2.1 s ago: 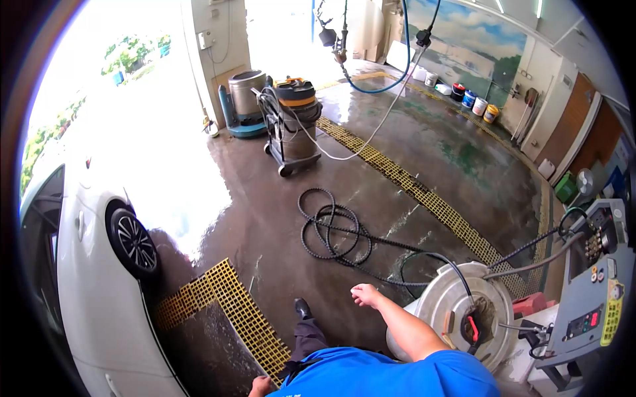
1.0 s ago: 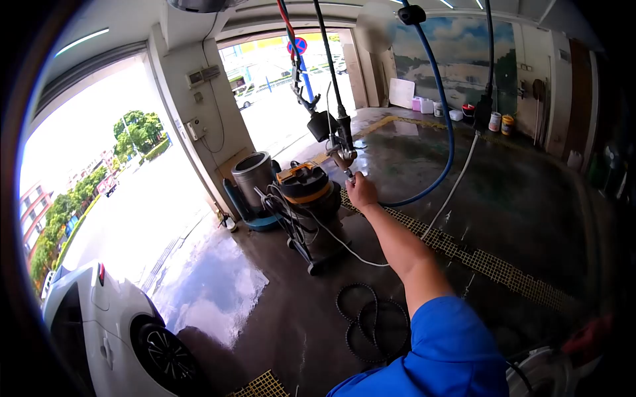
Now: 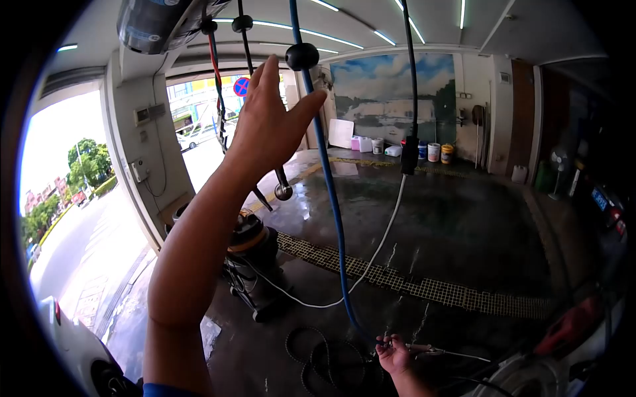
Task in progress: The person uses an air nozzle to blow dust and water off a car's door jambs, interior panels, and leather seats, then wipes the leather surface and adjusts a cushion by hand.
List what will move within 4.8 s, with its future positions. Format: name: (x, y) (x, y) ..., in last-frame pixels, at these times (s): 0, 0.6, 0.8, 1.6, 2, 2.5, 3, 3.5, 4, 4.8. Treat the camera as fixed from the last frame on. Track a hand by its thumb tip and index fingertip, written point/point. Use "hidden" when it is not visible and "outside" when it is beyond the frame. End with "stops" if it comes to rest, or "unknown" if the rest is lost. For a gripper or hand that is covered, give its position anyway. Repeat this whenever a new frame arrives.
metal air blow gun: (422, 348) (389, 389) (339, 390) (90, 328) (57, 302) hidden hidden hidden hidden hidden
blue air hose with black stopper ball: (330, 189) (206, 309) hidden hidden (93, 379) hidden hidden hidden hidden hidden
left hand: (330, 70)/(275, 47) (184, 321)/(175, 296) unknown
right hand: (392, 346)/(393, 341) (391, 382)/(392, 383) (347, 386)/(348, 387) (115, 340)/(108, 331) (69, 304)/(65, 306) unknown

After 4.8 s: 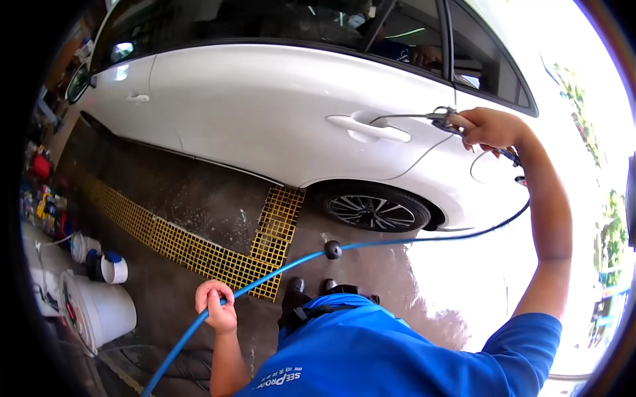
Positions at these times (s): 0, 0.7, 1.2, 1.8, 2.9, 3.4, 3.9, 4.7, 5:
metal air blow gun: (450, 120) (515, 207) (524, 225) (482, 258) (438, 254) (482, 277) (437, 273) (429, 252) (405, 247)
blue air hose with black stopper ball: (323, 253) (375, 178) (370, 190) (366, 190) (369, 206) (394, 285) (304, 358) (359, 269) (340, 257)
white rear car door with tan inner panel: (288, 104) (303, 97) (292, 97) (300, 89) (296, 73) (220, 156) (137, 213) (190, 240) (180, 226)
left hand: (211, 289)/(212, 280) (381, 124)/(385, 122) (368, 128)/(368, 129) (370, 127)/(370, 122) (361, 133)/(362, 121) (310, 256)/(311, 240) (185, 393)/(175, 385) (317, 372)/(309, 349) (274, 322)/(249, 291)
right hand: (472, 141)/(465, 133) (524, 232)/(522, 227) (522, 243)/(522, 241) (477, 268)/(478, 267) (432, 263)/(435, 262) (474, 283)/(477, 280) (431, 283)/(433, 283) (420, 256)/(420, 261) (400, 252)/(400, 257)

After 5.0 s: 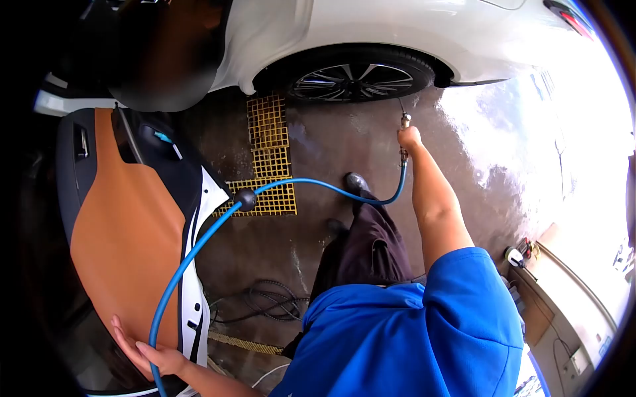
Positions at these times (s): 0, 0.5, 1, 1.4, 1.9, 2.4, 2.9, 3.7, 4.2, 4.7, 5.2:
metal air blow gun: (405, 122) (320, 123) (388, 107) (348, 113) (306, 121) (381, 106) hidden hidden (193, 16) (195, 47) (174, 65)
blue air hose with black stopper ball: (241, 203) (216, 232) (207, 218) (190, 246) (192, 226) (210, 238) (43, 270) (84, 256) (109, 227) (115, 182) (112, 144)
white rear car door with tan inner panel: (124, 238) (115, 229) (111, 249) (111, 258) (119, 241) (111, 236) (94, 257) (86, 262) (84, 250) (89, 211) (65, 162)
left hand: (135, 341)/(112, 322) (136, 299)/(118, 290) (130, 304)/(112, 299) (107, 317)/(96, 310) (108, 315)/(99, 308) (107, 315)/(97, 309) (102, 316)/(94, 314) (102, 326)/(90, 319) (96, 323)/(89, 316) (91, 324)/(90, 320) (44, 211)/(41, 209)
right hand: (398, 130)/(402, 137) (320, 133)/(325, 131) (374, 124)/(384, 120) (347, 130)/(354, 127) (307, 133)/(314, 130) (383, 134)/(388, 134) unknown

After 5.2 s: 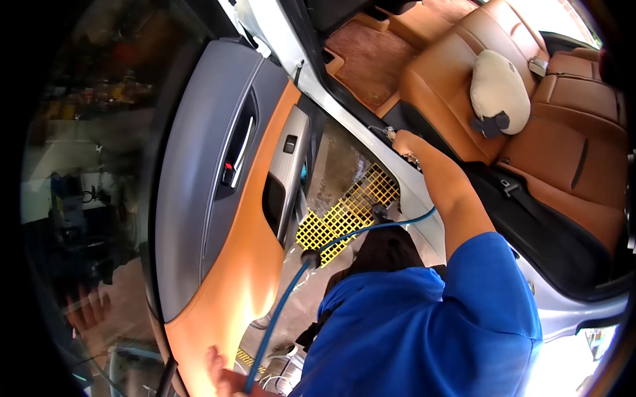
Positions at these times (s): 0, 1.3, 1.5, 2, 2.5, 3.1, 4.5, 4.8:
metal air blow gun: (392, 135) (418, 14) hidden hidden hidden outside (325, 68) (325, 72)
blue air hose with black stopper ball: (310, 259) (333, 241) (365, 267) (333, 189) (339, 184) (332, 166) (327, 178) (326, 183)
white rear car door with tan inner panel: (204, 208) (154, 171) (143, 187) (148, 193) (146, 185) (165, 178) (187, 170) (186, 164)
left hand: outside/(206, 385) (170, 285)/(159, 260) (165, 290)/(155, 263) (164, 287)/(155, 263) (164, 286)/(156, 260) (163, 282)/(154, 256) (164, 279)/(156, 250) (165, 281)/(156, 251)
right hand: (399, 150)/(396, 150) (439, 54)/(442, 36) unknown

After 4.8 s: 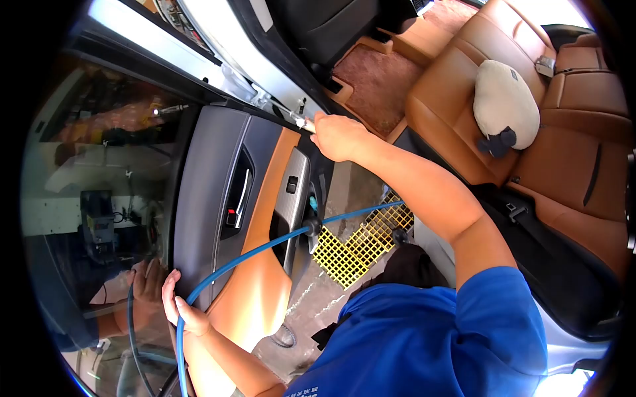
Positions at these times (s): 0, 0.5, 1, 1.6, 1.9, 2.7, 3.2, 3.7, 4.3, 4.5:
metal air blow gun: (304, 123) (324, 125) (342, 134) (340, 131) (345, 137) (344, 226) (354, 208) (385, 167) (372, 236) (346, 267)
blue air hose with black stopper ball: (304, 229) (310, 221) (310, 218) (310, 211) (311, 213) (301, 256) (301, 254) (317, 248) (293, 293) (297, 315)
white rear car door with tan inner panel: (194, 213) (203, 212) (206, 213) (206, 220) (207, 225) (202, 221) (208, 221) (217, 241) (215, 291) (207, 288)
left hand: (178, 299)/(173, 278) (174, 299)/(170, 278) (172, 300)/(168, 278) (170, 302)/(166, 280) (165, 304)/(160, 282) (164, 304)/(159, 282) (197, 307)/(188, 283) (263, 304)/(258, 292) (267, 309)/(260, 298) (269, 313)/(262, 303)
right hand: (314, 135)/(324, 126) (333, 137)/(340, 130) (353, 144)/(355, 139) (352, 139)/(351, 137) (353, 145)/(354, 143) (354, 231)/(340, 226) (361, 217)/(362, 216) (394, 178)/(397, 183) (385, 256)/(391, 251) (355, 284)/(368, 279)

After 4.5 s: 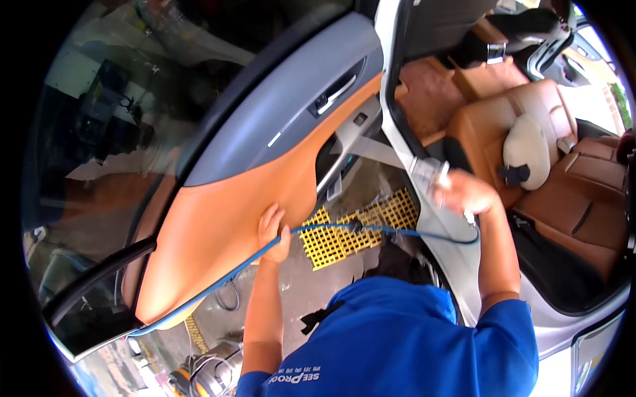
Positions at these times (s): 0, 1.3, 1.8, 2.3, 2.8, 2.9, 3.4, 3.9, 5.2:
metal air blow gun: (429, 176) outside outside (234, 356) (235, 337) (240, 326) (286, 288) (302, 267) (383, 176)
blue air hose with black stopper ball: (338, 226) outside outside outside outside outside (286, 387) (293, 384) (353, 241)
left hand: (286, 228)/(282, 214) (243, 375)/(236, 368) outside outside/(243, 393) outside outside outside/(246, 394) outside/(248, 392) (398, 316)/(413, 303)
right hand: (436, 191)/(440, 196) outside outside/(227, 392) (240, 366)/(236, 349) (241, 348)/(243, 333) (245, 337)/(251, 323) (286, 299)/(299, 287) (300, 277)/(314, 268) (377, 173)/(381, 187)

